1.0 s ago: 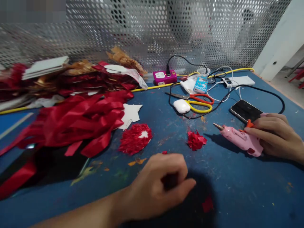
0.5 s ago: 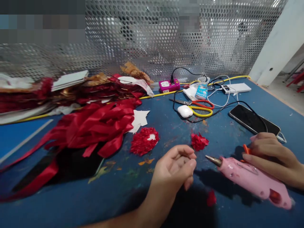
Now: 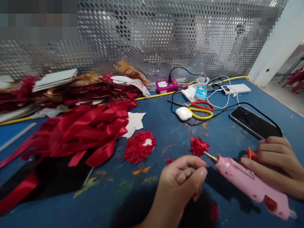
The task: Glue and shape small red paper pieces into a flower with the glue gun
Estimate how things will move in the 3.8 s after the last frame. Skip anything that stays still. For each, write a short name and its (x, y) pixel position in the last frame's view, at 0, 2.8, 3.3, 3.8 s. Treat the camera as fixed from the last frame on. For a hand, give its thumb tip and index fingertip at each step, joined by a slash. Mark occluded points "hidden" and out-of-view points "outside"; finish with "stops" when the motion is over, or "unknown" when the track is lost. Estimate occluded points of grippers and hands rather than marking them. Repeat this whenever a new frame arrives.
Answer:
pink hot glue gun: (249, 183) hidden hidden (263, 198)
left hand: (209, 171)/(203, 171) outside outside outside

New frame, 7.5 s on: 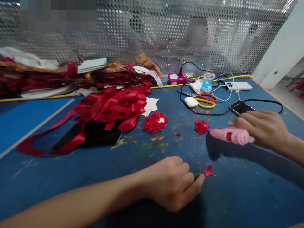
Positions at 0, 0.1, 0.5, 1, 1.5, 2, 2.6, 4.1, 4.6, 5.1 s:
pink hot glue gun: (231, 136) (234, 138) (236, 142) (238, 143) (236, 141) (235, 141) (234, 141) (243, 141) stops
small red paper piece: (209, 170) (209, 170) (209, 170) (209, 170) (213, 171) (210, 171) (212, 171) (198, 126) (207, 128) (207, 132)
left hand: (199, 185)/(203, 177) (199, 184)/(203, 177) (196, 185)/(204, 177) (194, 180)/(211, 172) (201, 185)/(212, 171) (199, 183)/(211, 173) (199, 186)/(212, 171) (193, 133)/(196, 127) (194, 147)/(204, 129) (202, 142)/(202, 130)
right hand: (237, 124)/(242, 130) (235, 126)/(239, 130) (237, 127)/(234, 132) stops

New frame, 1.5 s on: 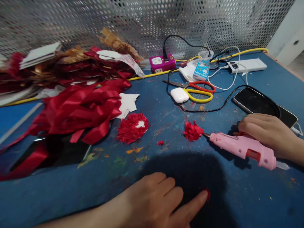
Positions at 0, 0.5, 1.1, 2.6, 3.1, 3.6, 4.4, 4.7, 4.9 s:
pink hot glue gun: (242, 148) (240, 147) (240, 147) (252, 147) stops
small red paper piece: (208, 194) (204, 196) (207, 194) (178, 144) (183, 163) (188, 163) (185, 180) (185, 178) (186, 177)
left hand: (190, 218)/(206, 196) (187, 218)/(204, 200) (188, 218)/(207, 196) (161, 166)/(174, 146) (148, 217)/(180, 161) (180, 178)/(186, 147) (181, 177)/(179, 186) (180, 177)/(179, 185) (178, 178)/(179, 186)

